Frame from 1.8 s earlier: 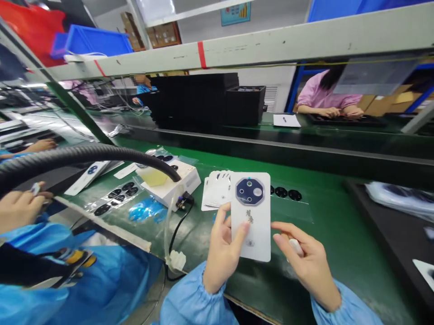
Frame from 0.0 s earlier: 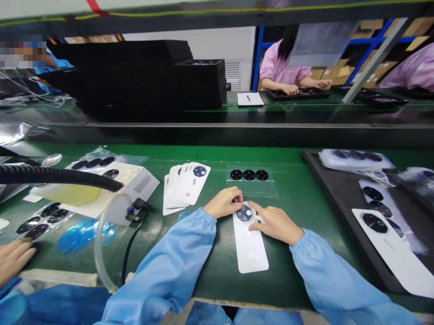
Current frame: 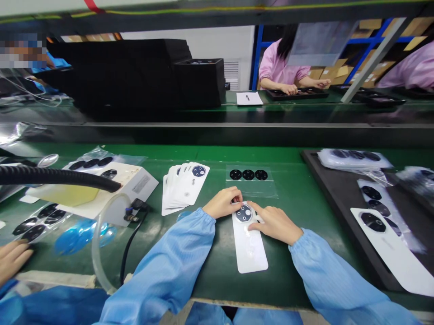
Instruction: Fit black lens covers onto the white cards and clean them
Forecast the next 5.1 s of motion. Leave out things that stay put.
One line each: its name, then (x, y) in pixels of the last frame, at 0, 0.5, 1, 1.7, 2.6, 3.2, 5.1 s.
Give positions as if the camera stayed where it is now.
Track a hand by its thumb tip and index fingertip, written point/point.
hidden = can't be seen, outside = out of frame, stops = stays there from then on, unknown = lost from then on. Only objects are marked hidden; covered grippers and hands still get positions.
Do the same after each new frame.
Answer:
left hand: (245, 204)/(242, 202) (245, 205)/(241, 212) (241, 204)/(239, 208) (242, 213)/(240, 212) (243, 220)/(243, 219) (244, 220)/(244, 221) unknown
right hand: (250, 226)/(247, 203) (242, 234)/(246, 208) (240, 231)/(246, 213) (248, 224)/(248, 203) (257, 218)/(248, 206) (258, 219)/(251, 206) unknown

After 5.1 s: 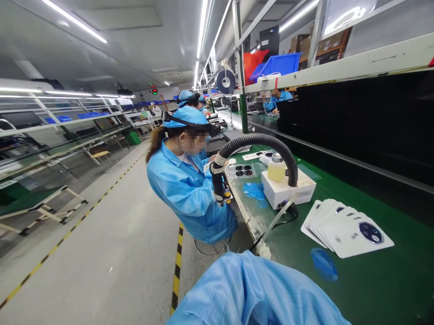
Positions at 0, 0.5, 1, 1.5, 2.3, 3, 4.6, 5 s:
white phone back card: outside outside outside outside outside (228, 269) (221, 224) (222, 233)
blue protective film: hidden hidden (324, 269) (330, 276) hidden hidden hidden hidden

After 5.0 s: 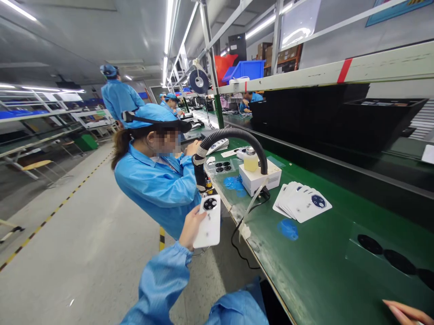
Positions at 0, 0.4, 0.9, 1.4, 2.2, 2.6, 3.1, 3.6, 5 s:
white phone back card: (207, 221) (283, 291) outside outside stops
small white wiping cloth: hidden hidden outside outside (420, 320) outside hidden hidden hidden
left hand: (210, 211)/(210, 207) (288, 275)/(286, 251) (369, 324)/(367, 279) outside/(395, 293) outside/(402, 291) outside/(396, 292) outside/(397, 292) outside/(396, 291) outside/(397, 291)

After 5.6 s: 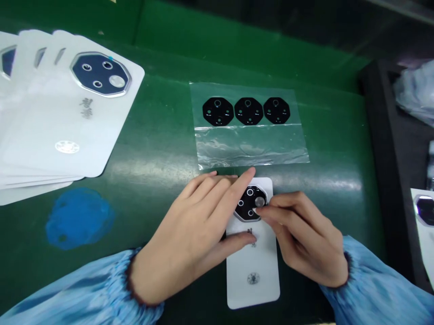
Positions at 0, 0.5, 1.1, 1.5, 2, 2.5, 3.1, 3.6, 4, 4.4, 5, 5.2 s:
small white wiping cloth: hidden hidden hidden (281, 215) hidden hidden (306, 206) (321, 187) (329, 172) (321, 172) stops
black octagonal lens cover: (276, 110) (276, 110) (276, 110) (276, 110) (276, 110) (276, 110) (276, 110) (276, 110) (276, 110) (276, 110) (291, 114) (297, 116)
left hand: (257, 236)/(253, 172) (257, 234)/(255, 172) (257, 236)/(256, 174) (258, 236)/(257, 174) (258, 237)/(257, 175) (259, 238)/(257, 175) (258, 239)/(258, 175) (238, 199)/(235, 155) (273, 128)/(265, 115) (284, 132)/(262, 108) (288, 128)/(297, 106) (298, 135)/(300, 109)
right hand: (276, 217)/(259, 213) (273, 219)/(253, 218) (268, 225)/(254, 219) (276, 213)/(263, 213) (266, 226)/(251, 219) (271, 216)/(257, 215) (288, 199)/(278, 201) (302, 177)/(294, 178) (316, 165)/(307, 167) (311, 166)/(301, 171) stops

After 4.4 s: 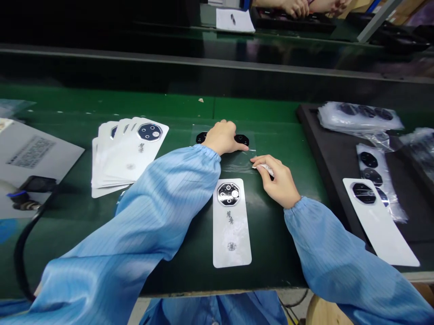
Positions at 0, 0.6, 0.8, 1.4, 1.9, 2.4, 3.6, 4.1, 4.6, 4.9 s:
black octagonal lens cover: (241, 141) (246, 140) (248, 140) (247, 138) (236, 146) (226, 182) (230, 192) stops
left hand: (248, 149)/(234, 138) (246, 147)/(250, 135) (253, 150)/(251, 136) (259, 150)/(254, 135) (245, 160)/(247, 140) (229, 193)/(231, 165) (233, 203)/(235, 177) (235, 204)/(236, 178) (233, 202)/(230, 177) (232, 203)/(231, 176)
right hand: (260, 166)/(254, 169) (261, 166)/(255, 170) (261, 167)/(255, 170) (262, 168)/(255, 171) (262, 168)/(255, 172) (255, 194)/(246, 195) (254, 197)/(239, 198) stops

